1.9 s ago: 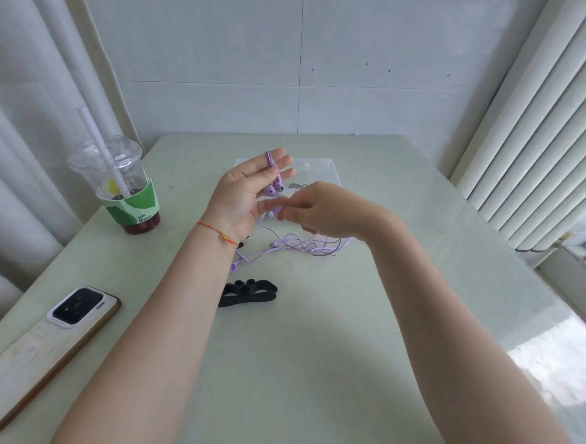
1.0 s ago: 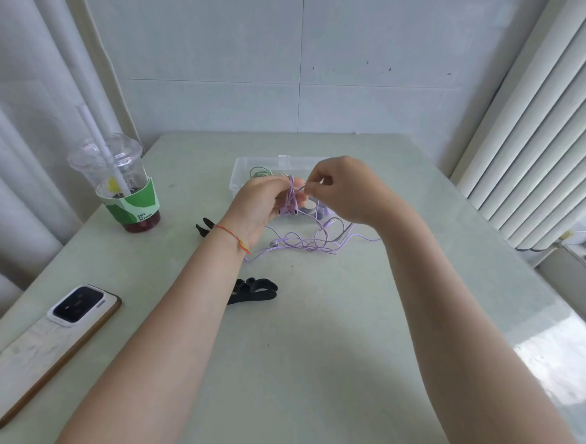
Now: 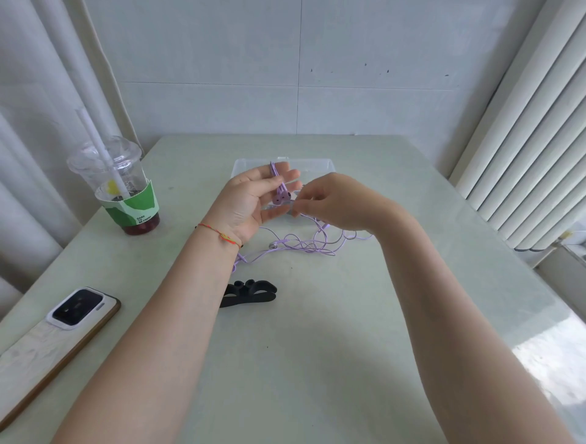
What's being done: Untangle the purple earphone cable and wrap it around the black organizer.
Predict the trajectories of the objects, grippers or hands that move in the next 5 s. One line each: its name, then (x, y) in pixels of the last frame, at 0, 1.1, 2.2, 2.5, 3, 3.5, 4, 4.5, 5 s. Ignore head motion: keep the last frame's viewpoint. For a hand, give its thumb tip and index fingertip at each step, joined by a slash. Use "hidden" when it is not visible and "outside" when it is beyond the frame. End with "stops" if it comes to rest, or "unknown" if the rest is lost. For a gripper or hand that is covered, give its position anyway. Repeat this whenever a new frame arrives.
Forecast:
purple earphones: (282, 190) (294, 211) (286, 191) (299, 206) (292, 177) (278, 197) (261, 201) (290, 203) (286, 203)
left hand: (283, 177)/(289, 165) (299, 196)/(312, 205) (286, 171)/(297, 167) (304, 181)/(319, 196) (279, 155)/(296, 149) (282, 182)/(290, 189) (257, 177)/(265, 183) (297, 179)/(301, 199) (292, 181)/(288, 197)
right hand: (294, 203)/(295, 216) (308, 180)/(309, 187) (297, 196)/(299, 208) (308, 177)/(315, 183) (303, 183)/(309, 202) (304, 202)/(303, 206) (301, 215)/(302, 218) (315, 170)/(314, 175) (322, 168)/(328, 185)

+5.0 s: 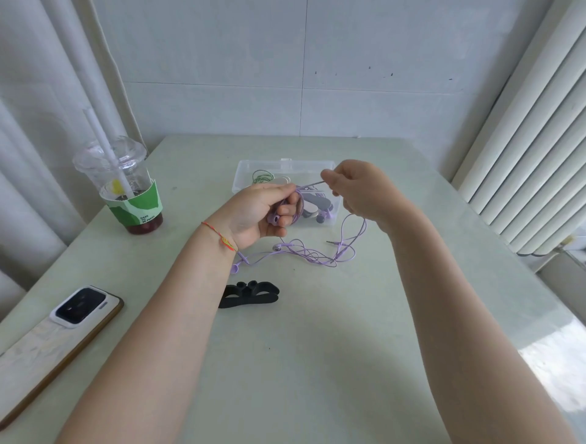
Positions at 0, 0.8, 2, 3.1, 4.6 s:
purple earphones: (289, 205) (295, 207) (293, 188) (285, 208) (273, 187)
left hand: (296, 183)/(292, 198) (300, 188)/(294, 204) (287, 167)/(286, 177) (300, 185)/(301, 200) (275, 171)/(283, 172)
right hand: (326, 171)/(331, 187) (323, 168)/(313, 178) (312, 180)/(308, 196) (300, 187)/(296, 187) (280, 188)/(288, 185)

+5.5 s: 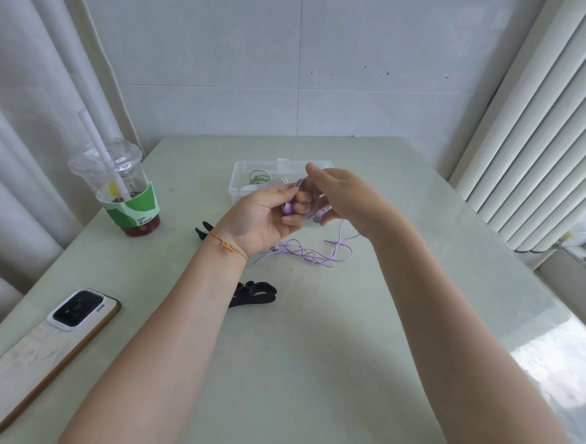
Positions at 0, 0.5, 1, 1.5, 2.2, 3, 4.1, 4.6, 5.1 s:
purple earphones: (300, 198) (283, 197) (283, 192) (259, 220) (240, 241) (258, 226) (294, 195) (289, 208) (312, 187)
black cable organizer: (204, 231) (204, 231) (204, 231) (204, 231) (204, 231) (220, 231) (269, 189) (270, 198) (299, 198)
left hand: (301, 193)/(310, 191) (279, 170)/(282, 189) (281, 168)/(285, 183) (266, 181)/(269, 196) (246, 209)/(252, 220) (220, 233)/(199, 244) (275, 170)/(267, 168) (259, 178)/(255, 182) (290, 188)/(303, 177)
right hand: (306, 167)/(301, 195) (289, 190)/(290, 193) (291, 184)/(282, 189) (268, 187)/(253, 190) (253, 210)/(245, 218) (265, 201)/(257, 211) (297, 167)/(286, 175) (286, 187)/(278, 201) (309, 169)/(298, 179)

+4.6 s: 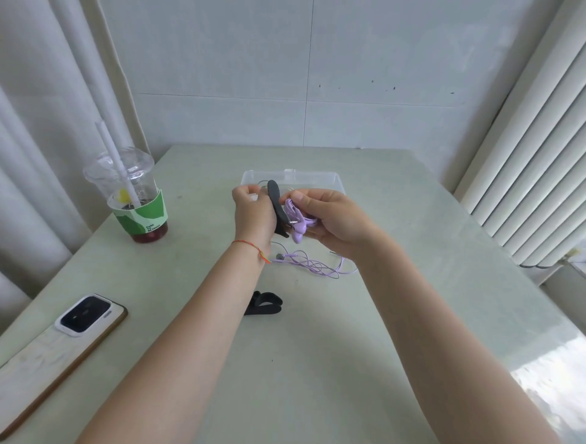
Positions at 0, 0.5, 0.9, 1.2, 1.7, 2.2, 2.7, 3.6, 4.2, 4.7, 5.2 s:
purple earphones: (297, 220) (320, 199) (323, 208) (326, 204) (327, 200) (330, 204) (321, 210) (320, 220) (318, 221) (315, 217) (318, 205)
black cable organizer: (277, 209) (307, 210) (298, 211) (306, 210) (307, 201) (306, 202) (309, 210) (306, 217) (309, 212) (303, 211) (307, 204)
left hand: (267, 189)/(263, 192) (298, 200)/(311, 189) (310, 219)/(312, 210) (315, 207)/(315, 207) (318, 203)/(312, 192) (311, 200)/(318, 192) (319, 202)/(314, 204) (325, 210)/(318, 220) (307, 209)/(314, 214) (308, 200)/(315, 207) (312, 197)/(312, 194)
right hand: (294, 199)/(286, 213) (318, 182)/(306, 191) (316, 187)/(304, 199) (321, 182)/(308, 191) (323, 169)/(314, 176) (324, 174)/(315, 181) (316, 182)/(307, 187) (315, 190)/(306, 197) (310, 189)/(304, 196) (312, 184)/(308, 191) (319, 177)/(320, 184)

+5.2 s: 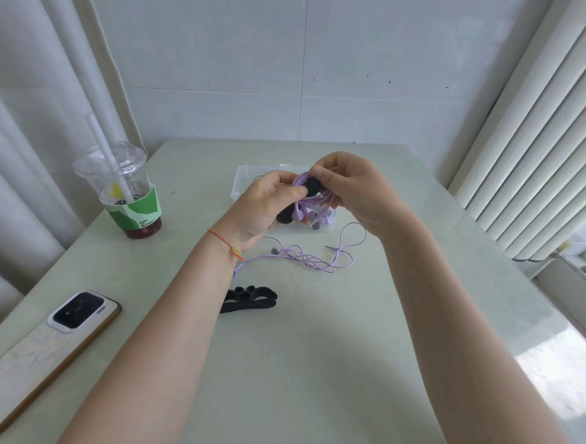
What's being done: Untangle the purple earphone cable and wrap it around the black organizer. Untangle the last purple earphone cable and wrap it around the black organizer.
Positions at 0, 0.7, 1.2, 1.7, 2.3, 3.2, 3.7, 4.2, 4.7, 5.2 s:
purple earphones: (312, 199) (310, 197) (307, 185) (298, 195) (303, 189) (284, 183) (296, 207) stops
black cable organizer: (301, 198) (307, 193) (308, 179) (297, 191) (295, 183) (274, 179) (297, 208) stops
purple earphones: (303, 257) (303, 257) (303, 257) (303, 257) (303, 257) (303, 257) (303, 257) (297, 253) (300, 217) (302, 220)
left hand: (306, 190)/(307, 188) (298, 199)/(311, 185) (296, 193)/(299, 170) (278, 193)/(284, 182) (281, 184)/(286, 181) (242, 196)/(251, 190) (249, 187)/(253, 187) (278, 260)/(284, 253) (282, 192)/(288, 193) (303, 205)/(310, 199)
right hand: (313, 171)/(314, 178) (312, 171)/(318, 180) (331, 150)/(320, 173) (317, 194)/(310, 197) (318, 192)/(315, 188) (301, 185)/(296, 188) (311, 169)/(304, 172) (305, 253)/(325, 253) (318, 216)/(327, 220) (320, 199)/(317, 211)

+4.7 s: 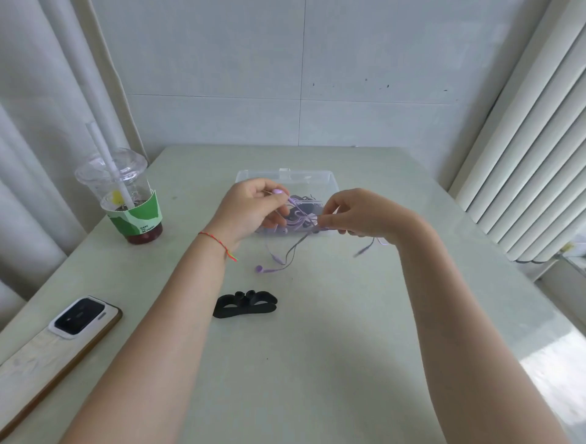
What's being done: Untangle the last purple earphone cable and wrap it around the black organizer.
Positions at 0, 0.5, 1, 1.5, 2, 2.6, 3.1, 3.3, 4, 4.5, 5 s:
purple earphones: (299, 221) (302, 224) (286, 231) (295, 224) (299, 206) (299, 220) (304, 226) (304, 232) (294, 215) (302, 206) (299, 235)
left hand: (282, 197)/(287, 198) (302, 209)/(309, 203) (294, 236)/(287, 230) (299, 203)/(296, 217) (284, 230)/(282, 231) (294, 217)/(291, 224) (265, 248)/(249, 250) (295, 214)/(298, 217) (282, 217)/(288, 216) (264, 223)/(260, 232) (282, 222)/(286, 224)
right hand: (317, 220)/(326, 224) (319, 204)/(316, 215) (344, 184)/(342, 194) (300, 220)/(307, 221) (327, 181)/(326, 187) (331, 177)/(325, 185) (355, 171)/(345, 175) (334, 169)/(328, 176) (320, 199)/(343, 222) (378, 135)/(388, 161) (337, 205)/(321, 204)

